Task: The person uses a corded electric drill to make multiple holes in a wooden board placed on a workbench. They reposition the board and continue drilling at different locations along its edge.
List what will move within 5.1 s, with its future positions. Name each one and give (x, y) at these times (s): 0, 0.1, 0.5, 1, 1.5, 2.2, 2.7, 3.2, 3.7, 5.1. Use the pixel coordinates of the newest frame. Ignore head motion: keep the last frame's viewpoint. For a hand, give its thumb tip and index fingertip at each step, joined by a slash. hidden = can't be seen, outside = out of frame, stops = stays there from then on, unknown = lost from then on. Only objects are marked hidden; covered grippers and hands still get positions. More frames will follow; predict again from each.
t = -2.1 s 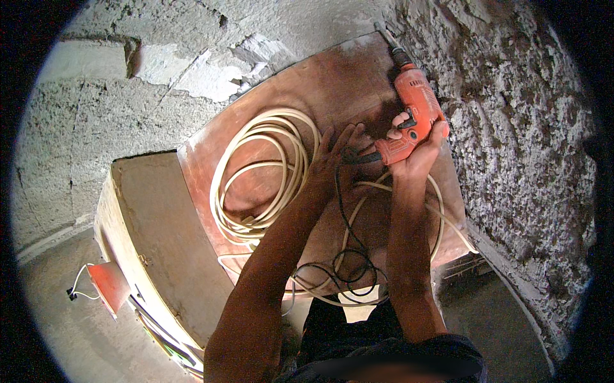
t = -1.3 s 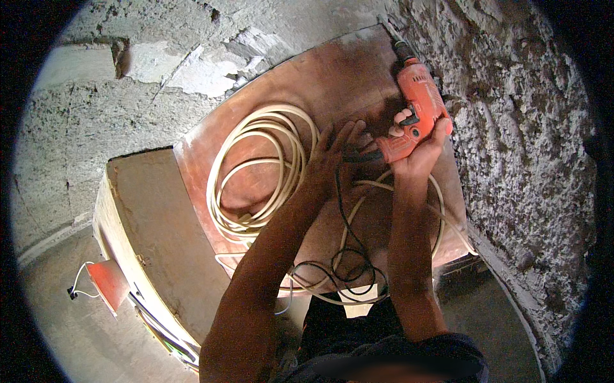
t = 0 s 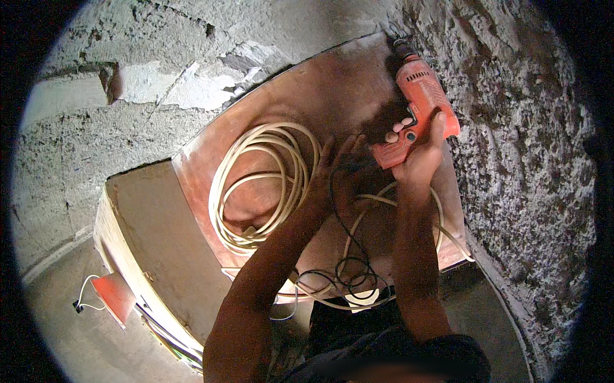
orange corded electric drill: (425, 101) (423, 98) (412, 83) (408, 75) (420, 88) (432, 151) (342, 122) (346, 105) (348, 104) (338, 91)
left hand: (364, 182)/(370, 152) (369, 179)/(374, 149) (374, 197)/(376, 160) (367, 191)/(375, 155) (373, 189)/(381, 157) (385, 195)/(382, 155) (363, 175)/(357, 144) (332, 155)/(327, 132) (339, 155)/(323, 123) (324, 115)/(295, 98)
right hand: (446, 118)/(416, 109) (445, 113)/(415, 103) (438, 96)/(406, 87) (433, 86)/(400, 75) (425, 95)/(410, 84) (422, 198)/(416, 167) (350, 174)/(354, 127) (347, 151)/(347, 113) (349, 153)/(366, 111) (327, 140)/(345, 104)

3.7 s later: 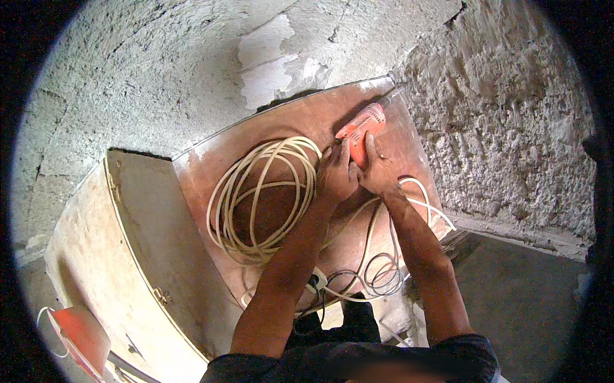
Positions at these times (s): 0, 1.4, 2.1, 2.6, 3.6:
orange corded electric drill: (362, 125) (360, 114) (344, 112) (343, 110) (347, 107)
left hand: (353, 164)/(344, 138) (346, 131)/(321, 116) (333, 112)/(320, 106) (343, 113)/(321, 104) (345, 111)/(321, 102)
right hand: (356, 164)/(372, 131) (342, 152)/(357, 126) (326, 151)/(352, 135) (328, 148)/(352, 131) (330, 148)/(353, 134)

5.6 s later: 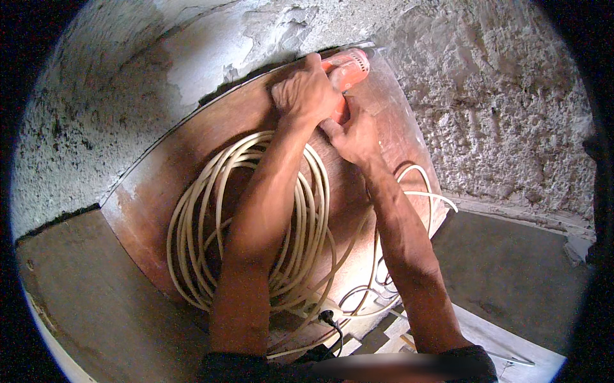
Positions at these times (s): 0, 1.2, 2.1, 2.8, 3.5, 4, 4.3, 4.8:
orange corded electric drill: (342, 73) (351, 67) (352, 68) (354, 62) (356, 61) (354, 63) stops
left hand: (341, 74)/(310, 67) (348, 87)/(338, 51) (370, 108)/(355, 61) (375, 88)/(357, 54) (374, 88)/(360, 55) (355, 82)/(322, 47) (346, 85)/(312, 59) (340, 76)/(304, 62)
right hand: (320, 120)/(343, 99) (340, 111)/(352, 94) (343, 108)/(352, 96) (347, 103)/(360, 91) (350, 103)/(361, 94) (349, 94)/(355, 87) (344, 101)/(360, 86) (341, 95)/(351, 88)

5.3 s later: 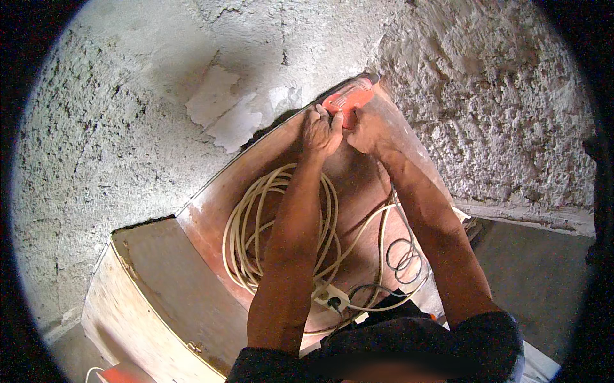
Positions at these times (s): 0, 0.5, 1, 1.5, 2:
orange corded electric drill: (348, 98) (345, 101) (337, 108) (348, 101) (347, 106)
right hand: (344, 129)/(355, 119) (338, 138)/(353, 125) (327, 148)/(344, 129) (343, 139)/(354, 123) (342, 147)/(353, 129)

